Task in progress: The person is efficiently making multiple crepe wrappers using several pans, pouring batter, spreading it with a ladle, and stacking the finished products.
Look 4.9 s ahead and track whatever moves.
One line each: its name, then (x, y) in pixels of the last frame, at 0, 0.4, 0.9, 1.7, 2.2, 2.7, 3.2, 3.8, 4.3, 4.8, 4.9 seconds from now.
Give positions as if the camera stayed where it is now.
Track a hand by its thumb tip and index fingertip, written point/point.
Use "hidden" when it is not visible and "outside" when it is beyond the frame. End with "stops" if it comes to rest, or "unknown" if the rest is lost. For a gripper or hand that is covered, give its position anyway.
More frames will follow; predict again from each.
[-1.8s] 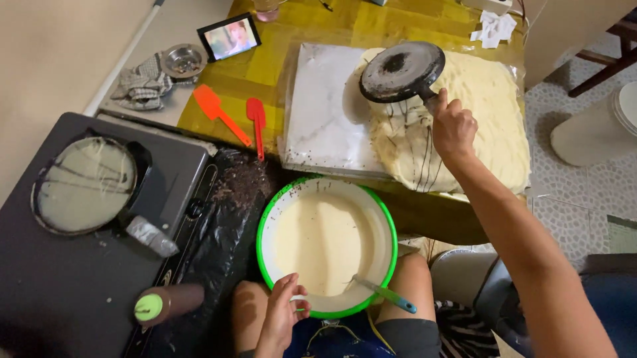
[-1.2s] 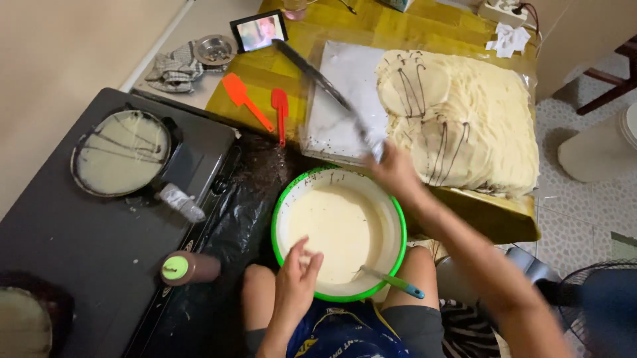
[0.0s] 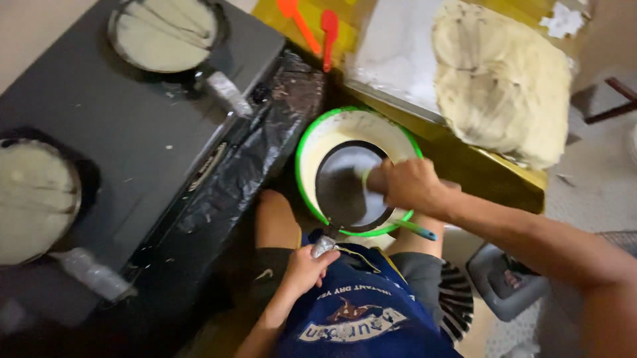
black frying pan with wrapped handle: (350, 185) (372, 184) (166, 165) (404, 175) (401, 168) (355, 164) (364, 160) (346, 155) (367, 132) (387, 176) (394, 172)
chocolate squeeze bottle with green cap: (398, 183) (427, 199) (277, 145) (241, 154) stops
metal ladle with green handle: (408, 227) (408, 227) (408, 227) (408, 227) (408, 227) (405, 196) (407, 187) (400, 146) (398, 173) (397, 182) (407, 177)
left hand: (335, 252)/(323, 266) (350, 251)/(335, 258) (234, 272)/(231, 288) (338, 258)/(325, 266) (344, 237)/(332, 247) (315, 222)/(291, 228) (330, 206)/(315, 219) (314, 210)/(316, 228) (344, 213)/(339, 225) (344, 212)/(326, 221) (343, 217)/(324, 225)
right hand: (391, 199)/(391, 176) (416, 218)/(424, 197) (271, 164)/(276, 132) (498, 256)/(501, 256) (462, 240)/(457, 243) (430, 211)/(427, 213) (457, 224)/(452, 203) (451, 190)/(443, 166) (463, 212)/(447, 195) (434, 218)/(433, 201) (442, 218)/(442, 201)

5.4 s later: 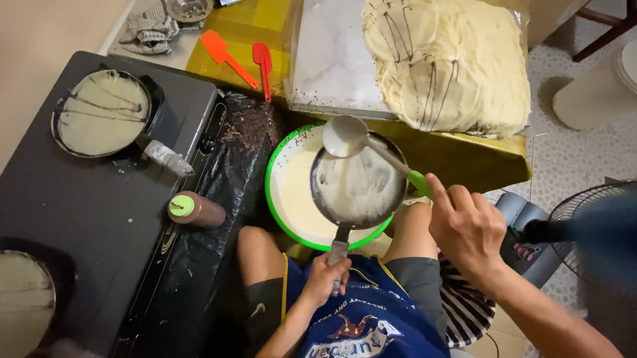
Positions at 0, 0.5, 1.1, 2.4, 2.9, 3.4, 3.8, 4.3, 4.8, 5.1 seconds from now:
black frying pan with wrapped handle: (358, 181) (356, 169) (325, 183) (38, 273) (23, 302) stops
black frying pan with wrapped handle: (24, 301) (24, 301) (24, 301) outside (338, 82) (411, 32) (395, 3) (122, 249) (183, 250) (314, 213)
chocolate squeeze bottle with green cap: (197, 210) (197, 210) (197, 210) (197, 210) (197, 210) (197, 210) (197, 210) (197, 210) (236, 221) (337, 192)
metal ladle with green handle: (384, 155) (373, 167) (373, 225) hidden (388, 230) stops
left hand: (349, 261)/(345, 267) (334, 254)/(330, 258) (281, 244)/(265, 251) (106, 321)/(124, 321) unknown
right hand: (457, 196)/(430, 178) (446, 196)/(435, 179) (392, 243)/(383, 235) (61, 262)/(90, 275) (379, 154)/(381, 155) (451, 90)/(452, 57) (438, 72)/(439, 37) (246, 242)/(253, 252) (236, 239)/(247, 200) (340, 207)/(336, 183)

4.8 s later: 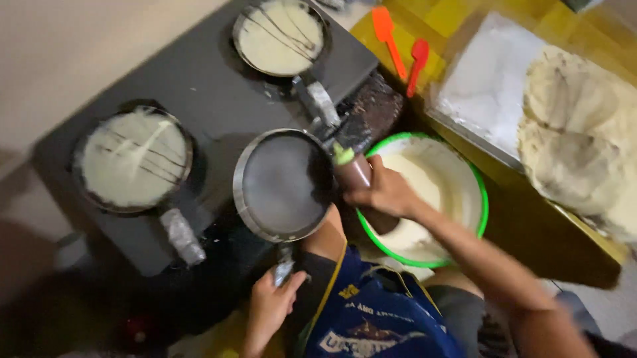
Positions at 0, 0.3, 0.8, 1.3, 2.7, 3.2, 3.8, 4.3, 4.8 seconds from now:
black frying pan with wrapped handle: (286, 185) (408, 212) (411, 205) (217, 176) (415, 175) (403, 172) (445, 195) (451, 198) (442, 196)
chocolate squeeze bottle with green cap: (358, 184) (459, 206) (487, 237) (312, 156) (306, 157) stops
metal ladle with green handle: (456, 263) (456, 263) (456, 263) (456, 263) (469, 211) (477, 182) (461, 202) (486, 207) (490, 216)
left hand: (303, 275)/(294, 286) (379, 277)/(369, 285) (381, 272)/(369, 280) (271, 279)/(269, 287) (384, 217)/(372, 230) (381, 228)/(379, 244) (412, 223)/(399, 239) (407, 247)/(397, 254) (398, 244)/(387, 254)
right hand: (348, 200)/(366, 171) (450, 220)/(453, 197) (462, 238)/(489, 228) (302, 173)/(317, 142) (516, 267)/(515, 242) (523, 241)/(528, 213) (508, 258)/(510, 236) (528, 271)/(534, 250) (535, 274)/(539, 256)

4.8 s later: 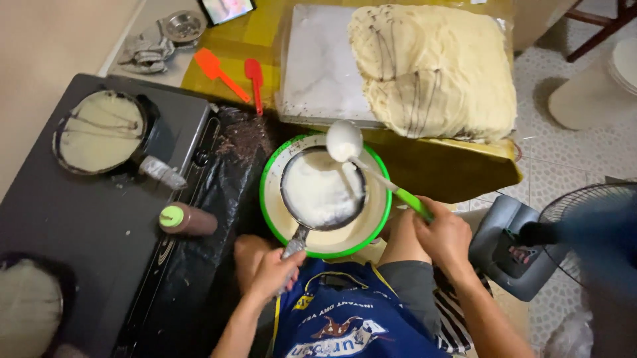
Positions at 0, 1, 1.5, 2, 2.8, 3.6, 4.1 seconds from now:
black frying pan with wrapped handle: (101, 131) (101, 131) (97, 126) (266, 80) (399, 47) (195, 135) (94, 271)
black frying pan with wrapped handle: (322, 188) (292, 187) (265, 164) (99, 129) (99, 135) stops
metal ladle with green handle: (380, 179) (364, 230) (370, 232) (375, 235) stops
left hand: (302, 252)/(298, 266) (279, 244)/(270, 253) (273, 223)/(279, 245) (158, 149)/(176, 156) (262, 235)/(284, 232) (281, 209)/(278, 199) (178, 330)/(179, 336)
right hand: (417, 216)/(418, 198) (352, 201)/(352, 201) (138, 151)/(139, 164) (328, 137)/(312, 136) (446, 95)/(443, 70) (270, 197)/(276, 203) (183, 242)/(191, 200)

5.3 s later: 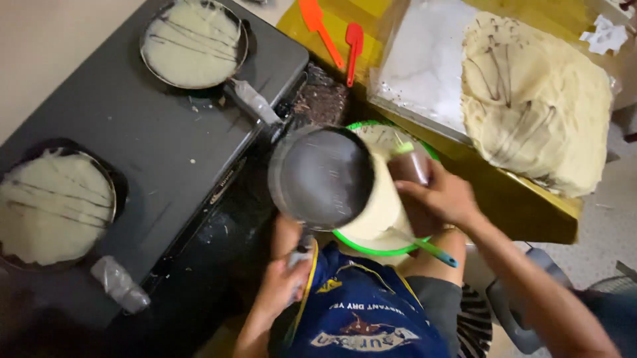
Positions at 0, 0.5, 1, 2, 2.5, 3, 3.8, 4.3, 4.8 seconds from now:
black frying pan with wrapped handle: (321, 177) (161, 191) (284, 122) (513, 317) (400, 248) (318, 198) (356, 183) (378, 185) (357, 175)
chocolate squeeze bottle with green cap: (414, 181) (269, 160) stops
metal ladle with green handle: (424, 246) (424, 246) (424, 246) (424, 246) (424, 246) (424, 246) (436, 221) (425, 213) (428, 178)
red silicone spatula: (353, 49) (353, 49) (364, 46) (493, 355) (407, 140) (354, 49) stops
left hand: (310, 261)/(304, 276) (221, 288)/(216, 282) (291, 212)/(288, 229) (450, 335)/(432, 340) unknown
right hand: (399, 182)/(419, 163) (318, 149)/(317, 145) (358, 62)/(365, 48) outside (412, 165)/(407, 152) (369, 106)/(369, 89) (475, 244)/(475, 245) (470, 257)/(469, 238) (475, 226)/(474, 206)

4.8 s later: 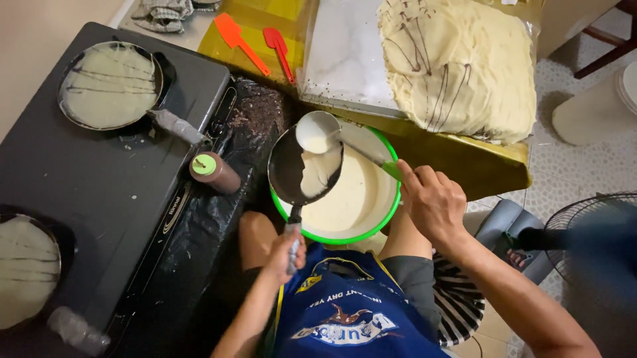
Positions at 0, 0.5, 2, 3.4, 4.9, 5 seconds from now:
black frying pan with wrapped handle: (24, 271) (24, 271) (24, 271) (22, 133) (421, 15) (380, 8)
black frying pan with wrapped handle: (306, 165) (340, 155) (328, 178) outside (37, 233) (37, 233)
metal ladle with green handle: (360, 150) (358, 175) (368, 221) hidden (385, 221) (385, 221)
left hand: (298, 227)/(302, 242) (323, 211)/(322, 229) (287, 229)/(281, 238) (126, 275)/(142, 278) unknown
right hand: (409, 183)/(401, 164) (401, 208)/(395, 189) (390, 248)/(391, 241) (104, 230)/(114, 237) (463, 78)/(462, 52) (423, 98)/(424, 82)

